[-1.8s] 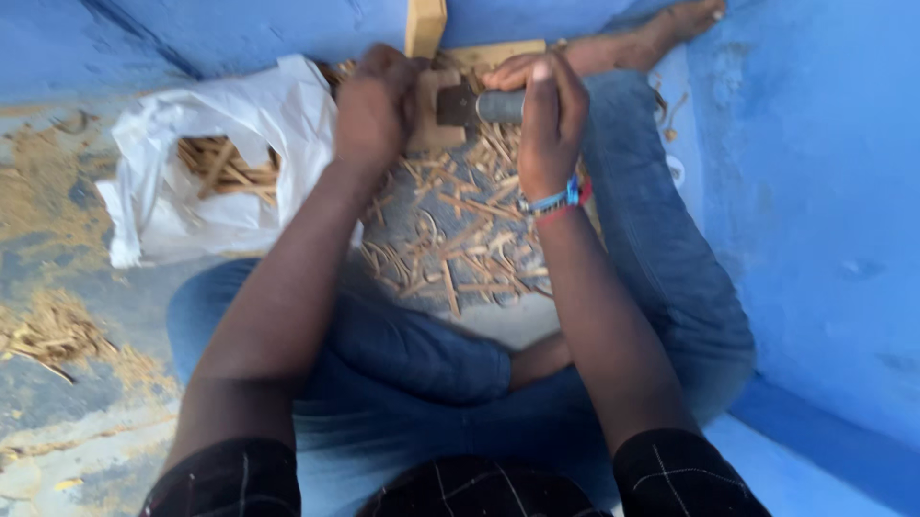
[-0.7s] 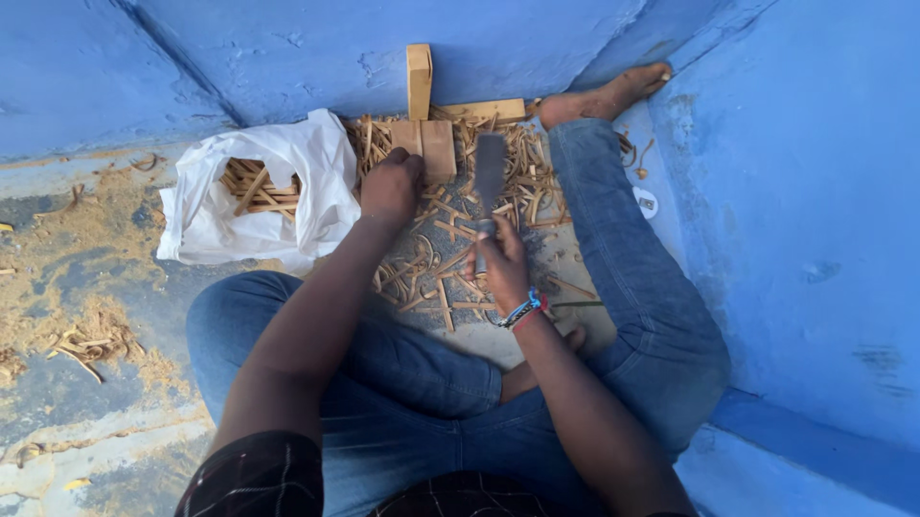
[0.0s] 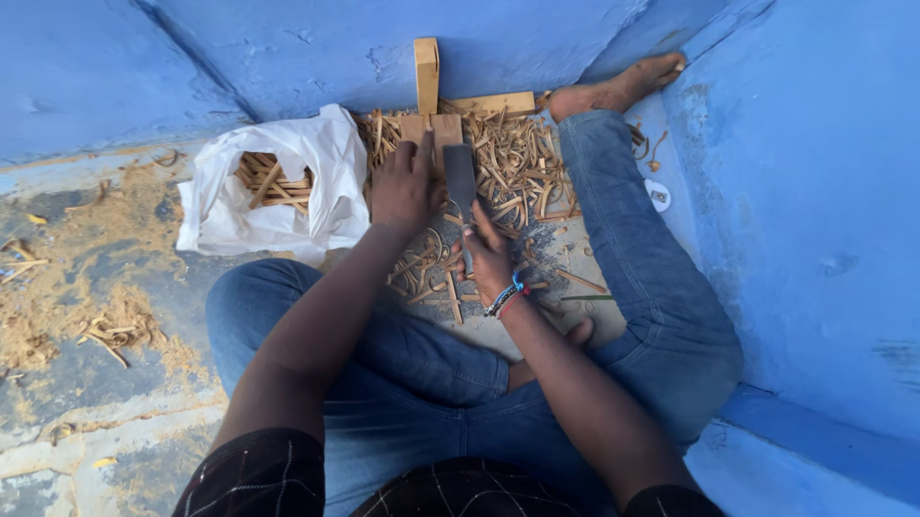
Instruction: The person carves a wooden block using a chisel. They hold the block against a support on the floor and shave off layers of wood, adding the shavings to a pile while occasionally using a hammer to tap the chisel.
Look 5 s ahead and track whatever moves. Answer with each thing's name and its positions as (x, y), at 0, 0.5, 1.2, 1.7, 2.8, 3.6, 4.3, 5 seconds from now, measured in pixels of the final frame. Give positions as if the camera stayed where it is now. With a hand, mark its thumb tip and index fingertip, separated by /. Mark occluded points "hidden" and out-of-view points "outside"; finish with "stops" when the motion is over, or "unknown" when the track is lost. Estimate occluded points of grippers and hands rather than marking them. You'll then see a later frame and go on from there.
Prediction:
wide-bladed chisel with grey handle: (466, 213) (460, 218) (445, 184) (456, 194) (465, 208) (462, 213) (464, 221) (449, 196)
thin wooden strip: (428, 131) (443, 135) (419, 126) (402, 119) (423, 129) (427, 134) (435, 126) (435, 126)
left hand: (437, 190)/(427, 133) (458, 216)/(474, 235) (442, 172)/(458, 190) (413, 161)/(411, 148) (423, 166)/(426, 145) (427, 169)/(433, 157) (454, 215)/(447, 199) (450, 194)/(466, 216)
right hand: (464, 231)/(473, 202) (464, 242)/(465, 214) (448, 196)/(446, 175) (459, 215)/(464, 189) (464, 230)/(468, 206) (464, 230)/(468, 205) (467, 238)/(471, 213) (454, 216)/(452, 197)

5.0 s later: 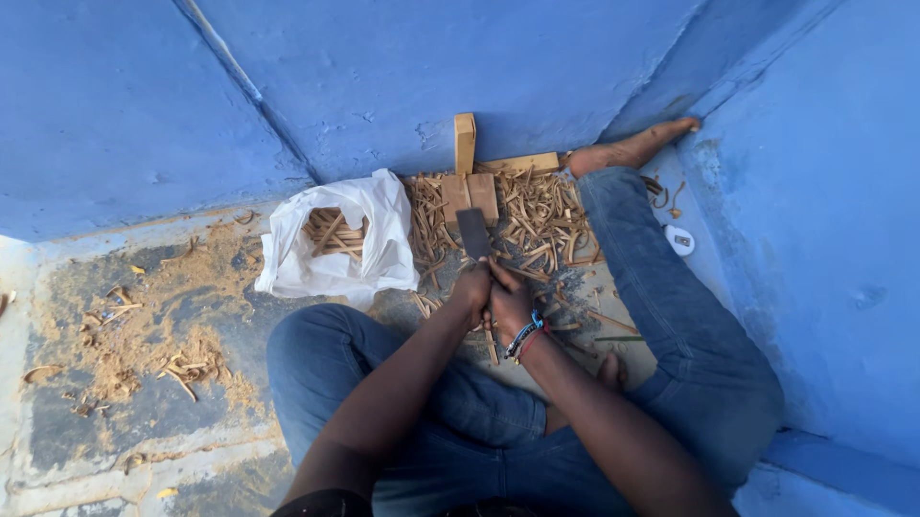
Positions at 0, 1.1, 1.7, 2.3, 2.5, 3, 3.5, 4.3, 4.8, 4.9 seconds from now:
wide-bladed chisel with grey handle: (480, 260) (520, 278) (498, 272) (503, 274) (495, 273) (484, 275) (468, 240) (494, 246) (489, 280) (483, 277)
thin wooden strip: (467, 192) (450, 201) (463, 206) (469, 207) (469, 207) (469, 207) (464, 207) (457, 206) stops
left hand: (481, 258)/(496, 278) (442, 234)/(449, 214) (462, 235)/(466, 223) (466, 242)/(456, 219) (491, 256)/(492, 269) (482, 256)/(493, 274) (466, 227)/(478, 248) (447, 240)/(454, 225) (462, 254)/(456, 212) (469, 274)/(465, 225)
right hand: (486, 278)/(483, 260) (520, 295)/(526, 269) (502, 290)/(505, 267) (505, 292)/(509, 269) (499, 298)/(499, 275) (488, 288)/(482, 272) (470, 256)/(469, 238) (493, 259)/(500, 237) (488, 291)/(494, 269) (485, 295)/(490, 273)

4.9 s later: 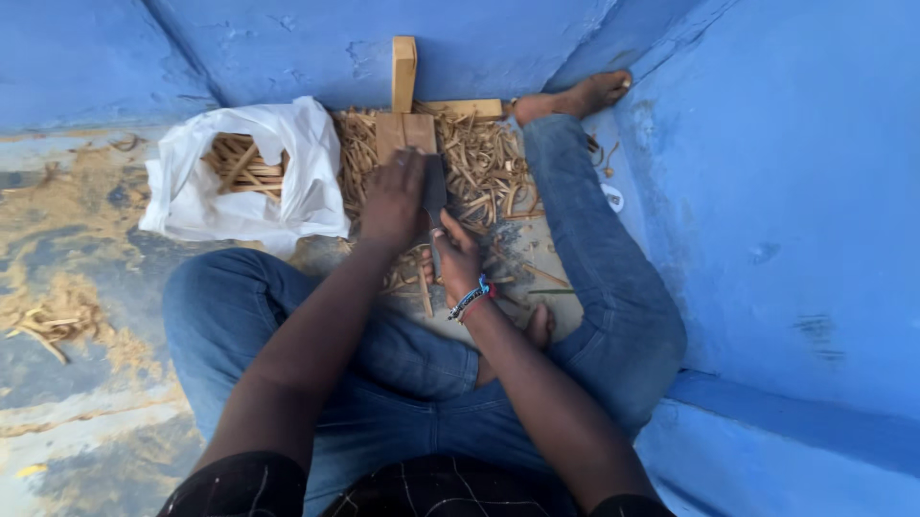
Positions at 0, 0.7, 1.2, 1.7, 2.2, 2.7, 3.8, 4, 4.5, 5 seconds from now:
wide-bladed chisel with grey handle: (434, 218) (423, 224) (419, 189) (513, 179) (511, 183) (494, 190) (517, 181) (541, 173) (682, 187) (691, 189)
thin wooden strip: (404, 134) (404, 134) hidden hidden hidden (423, 187) hidden hidden hidden hidden
thin wooden strip: (523, 214) (523, 214) (523, 214) (523, 214) (523, 214) (523, 214) (523, 214) (523, 214) (523, 214) (542, 221)
left hand: (419, 214)/(415, 161) (420, 201)/(416, 162) (414, 180)/(409, 137) (416, 184)/(431, 155) (428, 187)/(430, 147) (428, 183)/(425, 181) (292, 170)/(292, 146) (277, 188)/(256, 159) (348, 199)/(352, 182) (516, 232)/(524, 222)
right hand: (436, 236)/(441, 214) (429, 227)/(426, 207) (422, 193)/(423, 175) (511, 202)/(522, 169) (514, 217)/(520, 186) (499, 207)/(501, 189) (519, 202)/(520, 183) (541, 193)/(546, 172) (676, 211)/(691, 184) (681, 213)/(697, 188)

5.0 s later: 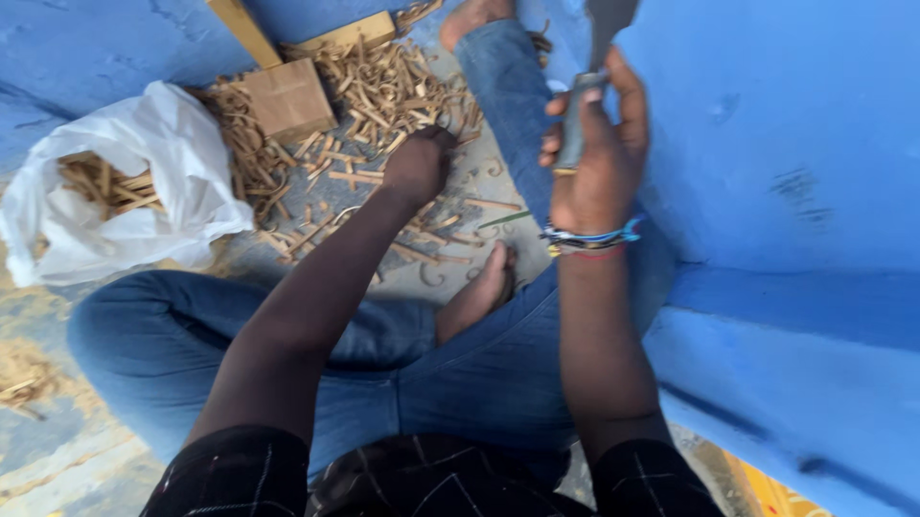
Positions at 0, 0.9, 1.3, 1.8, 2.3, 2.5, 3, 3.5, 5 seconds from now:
wide-bladed chisel with grey handle: (598, 55) (463, 91) (398, 145) (385, 152) (376, 165) (378, 163) (381, 160) (356, 176) (317, 118)
thin wooden strip: (460, 142) (342, 184) (320, 189) (299, 138) (281, 94) (275, 78) (247, 76) (245, 84) hidden
left hand: (444, 160)/(451, 146) (377, 204)/(367, 178) (343, 185)/(343, 169) (324, 166)/(300, 126) (293, 97)/(280, 99) (286, 107)/(267, 70) (284, 128)/(286, 102) (299, 142)/(261, 83) (313, 105)/(351, 126)
right hand: (587, 95)/(612, 50) (461, 126)/(470, 93) (408, 162)/(406, 140) (394, 171)/(395, 153) (381, 178)/(379, 162) (384, 181)/(383, 163) (383, 184)/(384, 156) (351, 203)/(363, 161) (329, 143)/(317, 118)

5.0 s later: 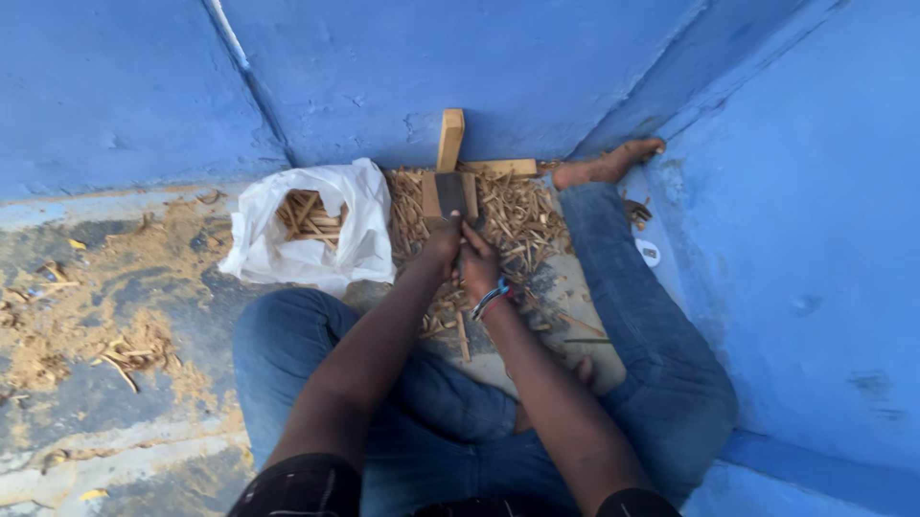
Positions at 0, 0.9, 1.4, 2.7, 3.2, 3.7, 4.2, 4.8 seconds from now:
wide-bladed chisel with grey handle: (456, 221) (467, 260) (461, 243) (452, 229) (471, 255) (530, 243) (527, 227) (505, 232)
thin wooden strip: hidden (458, 186) (458, 186) (458, 186) (458, 186) (453, 198) (463, 212) (454, 213)
left hand: (456, 211)/(472, 233) (468, 248)/(477, 269) (461, 238)/(458, 257) (450, 221)/(476, 233) (473, 253)/(481, 271) (462, 223)/(446, 218) (451, 212)/(458, 207) (434, 201)/(442, 194)
right hand: (462, 242)/(459, 221) (475, 276)/(470, 256) (469, 263)/(464, 248) (466, 250)/(466, 225) (477, 272)/(472, 256) (530, 250)/(536, 233) (526, 239)/(532, 222) (507, 244)/(511, 227)

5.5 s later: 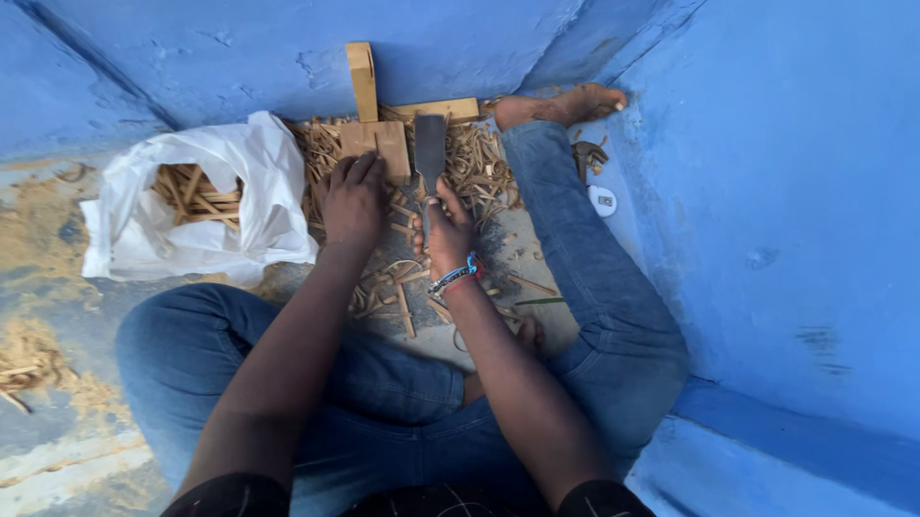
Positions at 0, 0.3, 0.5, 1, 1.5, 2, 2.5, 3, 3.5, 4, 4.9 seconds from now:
wide-bladed chisel with grey handle: (430, 188) (420, 197) (417, 204) (404, 215) (392, 205) (389, 186) (414, 195) (405, 206) (389, 215) (384, 200) (433, 192)
left hand: (381, 188)/(380, 159) (373, 194)/(372, 157) (381, 194)/(363, 143) (400, 205)/(414, 224) (393, 194)/(412, 214) (386, 173)/(396, 190) (360, 190)/(369, 167) (365, 186)/(368, 166) (358, 188)/(329, 153) (362, 191)/(333, 157) (356, 196)/(367, 163)
right hand: (431, 203)/(435, 181) (422, 215)/(425, 193) (420, 221)/(423, 198) (411, 239)/(405, 218) (401, 226)/(393, 207) (401, 205)/(394, 189) (419, 211)/(420, 190) (408, 224)/(408, 202) (400, 228)/(395, 211) (397, 210)/(389, 194) (437, 204)/(438, 188)

